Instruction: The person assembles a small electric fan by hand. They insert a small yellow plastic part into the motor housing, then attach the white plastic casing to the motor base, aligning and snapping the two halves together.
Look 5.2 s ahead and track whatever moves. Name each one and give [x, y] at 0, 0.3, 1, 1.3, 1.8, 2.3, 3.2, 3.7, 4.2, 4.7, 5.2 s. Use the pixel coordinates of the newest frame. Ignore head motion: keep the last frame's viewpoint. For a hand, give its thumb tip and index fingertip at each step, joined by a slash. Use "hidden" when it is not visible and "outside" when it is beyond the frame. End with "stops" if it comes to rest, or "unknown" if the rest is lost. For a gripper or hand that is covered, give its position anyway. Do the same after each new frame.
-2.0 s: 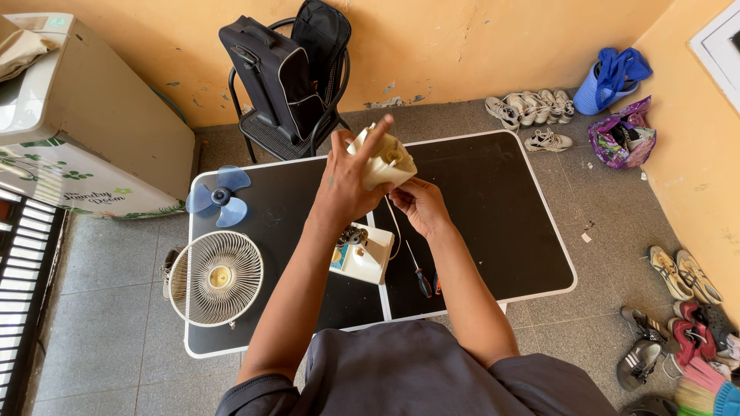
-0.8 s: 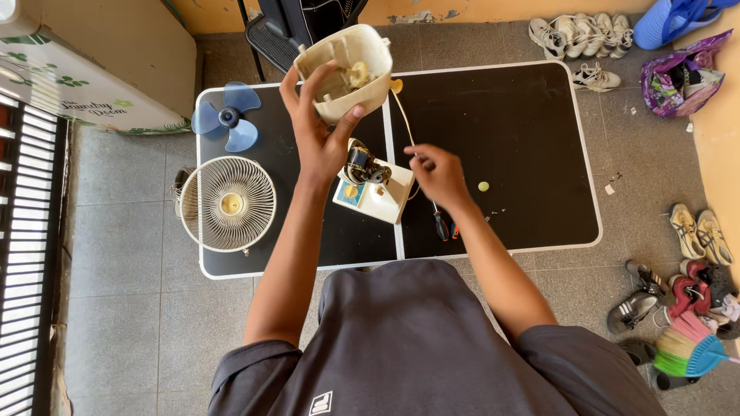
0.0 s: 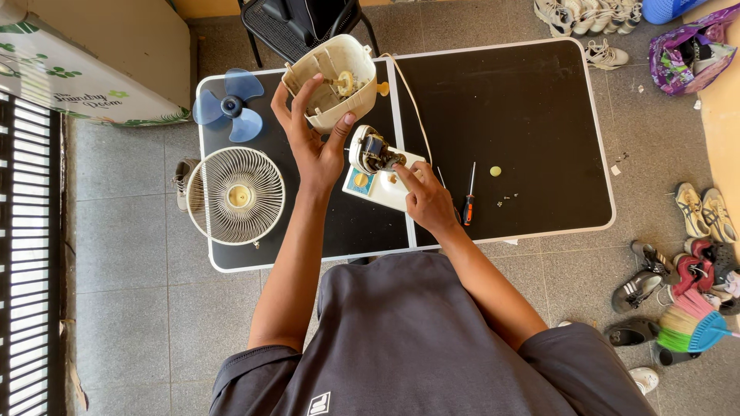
white plastic motor casing: [332, 82] [332, 86] [353, 96] [402, 115] [426, 126] [420, 147] [439, 193] [421, 201] [426, 203] [440, 206] [442, 206]
fan base with motor: [379, 172] [380, 170] [386, 169] [401, 183] [401, 183] [401, 183] [401, 183] [352, 173] [362, 177] [372, 177] [384, 174]
small yellow plastic knob: [383, 89] [382, 92] [401, 110] [441, 139] [446, 153] [452, 167] hidden hidden hidden hidden hidden
left hand: [352, 113]/[319, 78] [353, 117]/[320, 82] [371, 129]/[344, 93] [409, 151]/[393, 110] [429, 157]/[407, 86] [418, 165]/[388, 117] [372, 223]/[346, 196] [396, 203]/[347, 148] [382, 202]/[361, 154] [340, 156]/[350, 146] [357, 158]/[373, 158]
right hand: [413, 192]/[396, 166] [395, 182]/[399, 165] [414, 154]/[420, 149] [450, 145]/[440, 133] [451, 153]/[450, 144] [451, 170]/[457, 160] [461, 219]/[453, 216] [448, 219]/[445, 219] [452, 222]/[449, 222] [466, 229]/[464, 229] [467, 228]/[464, 228]

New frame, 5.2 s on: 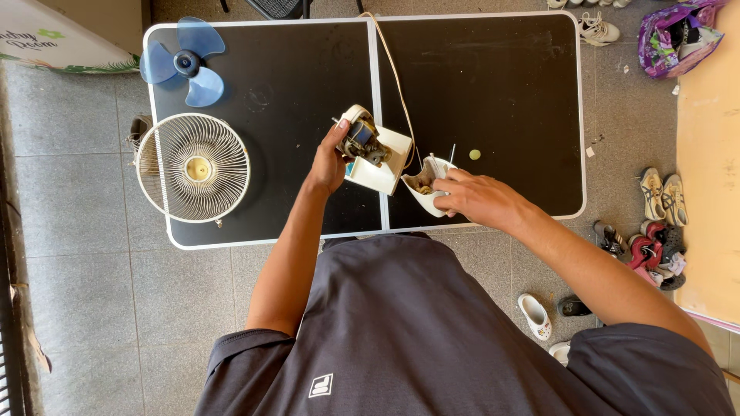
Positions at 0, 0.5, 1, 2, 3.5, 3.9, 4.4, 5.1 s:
white plastic motor casing: [429, 185] [422, 182] [417, 184] [425, 175] [440, 181] [449, 174] [443, 172] [445, 165]
fan base with motor: [372, 149] [365, 150] [361, 150] [358, 148] [366, 150] [366, 149] [361, 150] [355, 152]
small yellow plastic knob: hidden hidden hidden [452, 190] [470, 192] [470, 180] [463, 177] [461, 166]
left hand: [341, 125]/[358, 123] [364, 139]/[360, 126] [392, 150]/[368, 142] [390, 156]/[367, 149] [409, 167]/[383, 157] [418, 168]/[387, 156] [412, 160]/[379, 154] [421, 162]/[386, 157]
right hand: [452, 210]/[450, 209] [445, 206]/[444, 206] [446, 207]/[442, 206] [450, 194]/[452, 185] [473, 196]/[476, 188] [478, 183]/[477, 174] [472, 182]/[470, 174] [470, 170]/[467, 164]

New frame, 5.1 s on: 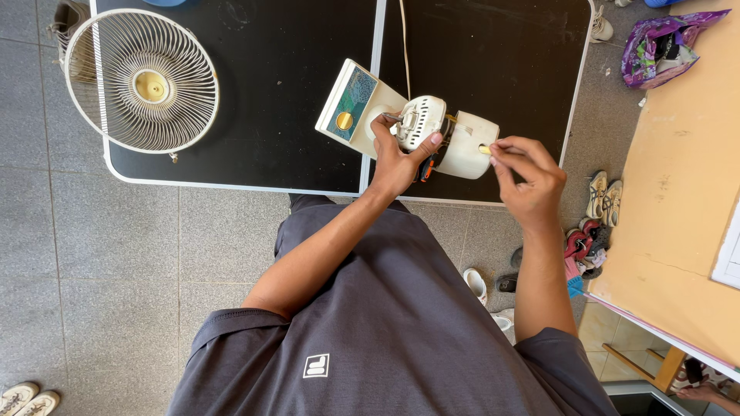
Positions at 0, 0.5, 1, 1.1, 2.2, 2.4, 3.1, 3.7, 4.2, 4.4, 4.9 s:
white plastic motor casing: [467, 146] [469, 145] [465, 148] [461, 145] [448, 140] [452, 141] [468, 143] [469, 145] [480, 148] stops
fan base with motor: [377, 114] [379, 116] [378, 115] [375, 115] [371, 124] [370, 125] [376, 122] [381, 128] [388, 132] stops
small yellow plastic knob: [484, 149] [491, 150] [495, 149] [492, 148] [472, 151] [474, 152] [501, 152] [510, 153] stops
left hand: [438, 135]/[395, 120] [443, 139]/[399, 123] [437, 133]/[395, 119] [430, 131]/[390, 116] [402, 127]/[378, 118] [406, 131]/[375, 117] [419, 133]/[383, 117] [432, 142]/[392, 124] [445, 147]/[397, 124] stops
right hand: [492, 155]/[492, 149] [498, 154]/[501, 147] [500, 151]/[505, 143] [498, 151]/[500, 143] [432, 167]/[474, 137] [436, 170]/[478, 140] [473, 163]/[501, 139] [513, 149]/[503, 139] [529, 154]/[515, 147] stops

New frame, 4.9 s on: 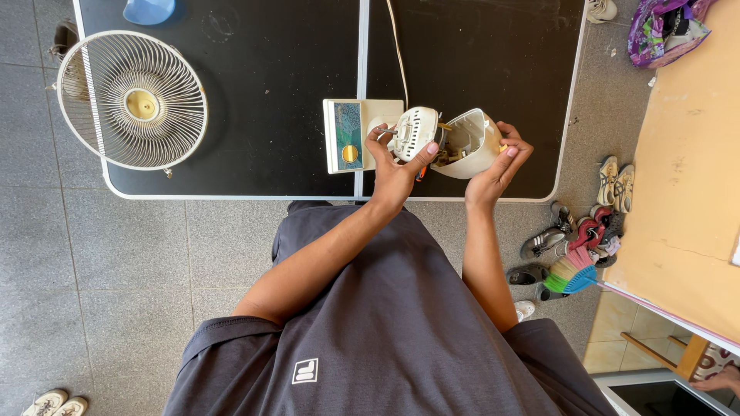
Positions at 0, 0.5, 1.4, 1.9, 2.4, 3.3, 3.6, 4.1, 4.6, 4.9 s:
white plastic motor casing: [468, 144] [470, 143] [472, 144] [465, 148] [475, 142] [485, 143] [481, 144] [478, 145] [477, 151] [476, 142]
small yellow plastic knob: [503, 148] [506, 148] [499, 148] [483, 157] [498, 146] [506, 151] [500, 152] [499, 151] [498, 155] [492, 154]
left hand: [432, 145]/[386, 124] [433, 148]/[389, 127] [437, 148]/[393, 126] [438, 149]/[397, 128] [449, 145]/[404, 124] [463, 144]/[413, 122] [462, 145]/[414, 122] [463, 144]/[414, 121] [462, 143]/[411, 123] [466, 139]/[415, 121]
right hand: [517, 150]/[503, 144] [518, 151]/[504, 144] [509, 148]/[500, 142] [487, 162]/[486, 149] [496, 147]/[503, 137] [515, 151]/[512, 144] [501, 155]/[507, 143] [502, 153]/[505, 142] [502, 151]/[505, 144] [492, 163]/[494, 149]

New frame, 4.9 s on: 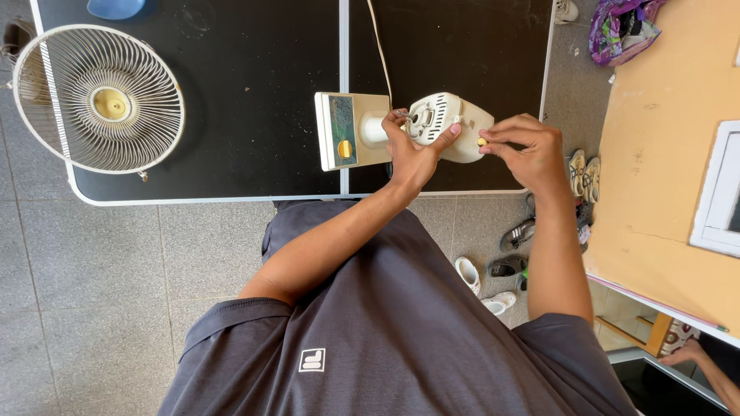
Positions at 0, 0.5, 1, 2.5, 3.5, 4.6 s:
white plastic motor casing: [466, 131] [456, 133] [433, 125] [384, 53] [373, 50] [373, 54]
fan base with motor: [373, 129] [370, 129] [364, 127] [352, 146] stops
small yellow plastic knob: [482, 142] [470, 146] [446, 135] [393, 14] [386, 9] [384, 13]
left hand: [456, 128]/[404, 113] [437, 132]/[398, 108] [408, 126]/[387, 97] [369, 73]/[351, 33] [365, 54]/[343, 28] [361, 67]/[343, 32]
right hand: [482, 151]/[484, 137] [438, 169]/[479, 105] [422, 157]/[453, 99] [394, 57]/[393, 28] [390, 42]/[378, 28] [393, 47]/[381, 26]

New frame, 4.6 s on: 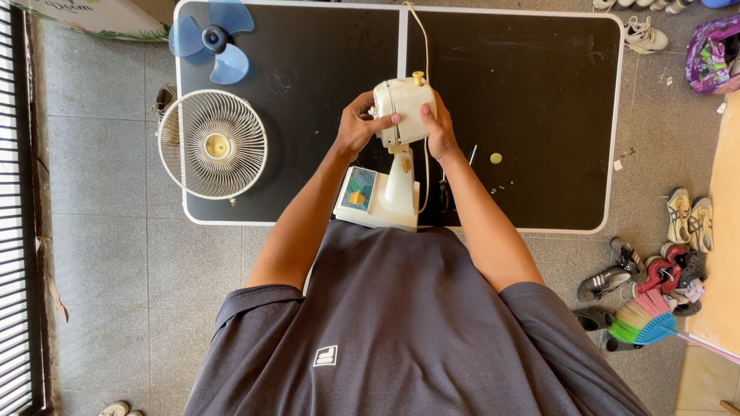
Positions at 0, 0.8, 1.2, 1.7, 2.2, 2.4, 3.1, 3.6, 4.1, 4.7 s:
white plastic motor casing: [409, 110] [414, 112] [413, 106] [408, 118] [427, 163] [440, 182] [439, 204] [437, 201] [436, 197] [427, 123]
fan base with motor: [385, 190] [382, 186] [369, 132] [369, 138] [371, 141] [380, 141] [397, 138] [392, 137] [389, 137] [375, 130]
small yellow plastic knob: [419, 77] [425, 89] [428, 106] [425, 119] [446, 176] [456, 203] [445, 236] [448, 229] [448, 223] [442, 129]
left hand: [397, 121]/[385, 94] [401, 130]/[389, 89] [404, 142]/[386, 89] [403, 155]/[380, 101] [408, 197]/[401, 144] [418, 226]/[416, 164] [408, 186]/[405, 185] [406, 183]/[405, 186] [404, 173]/[403, 182] [409, 158]/[395, 104]
right hand: [426, 104]/[418, 86] [429, 116]/[427, 87] [433, 127]/[434, 72] [425, 119]/[427, 87] [439, 149]/[424, 134] [454, 176]/[439, 154] [448, 209]/[443, 180] [447, 203]/[439, 175] [448, 191]/[439, 166] [455, 103]/[431, 97]

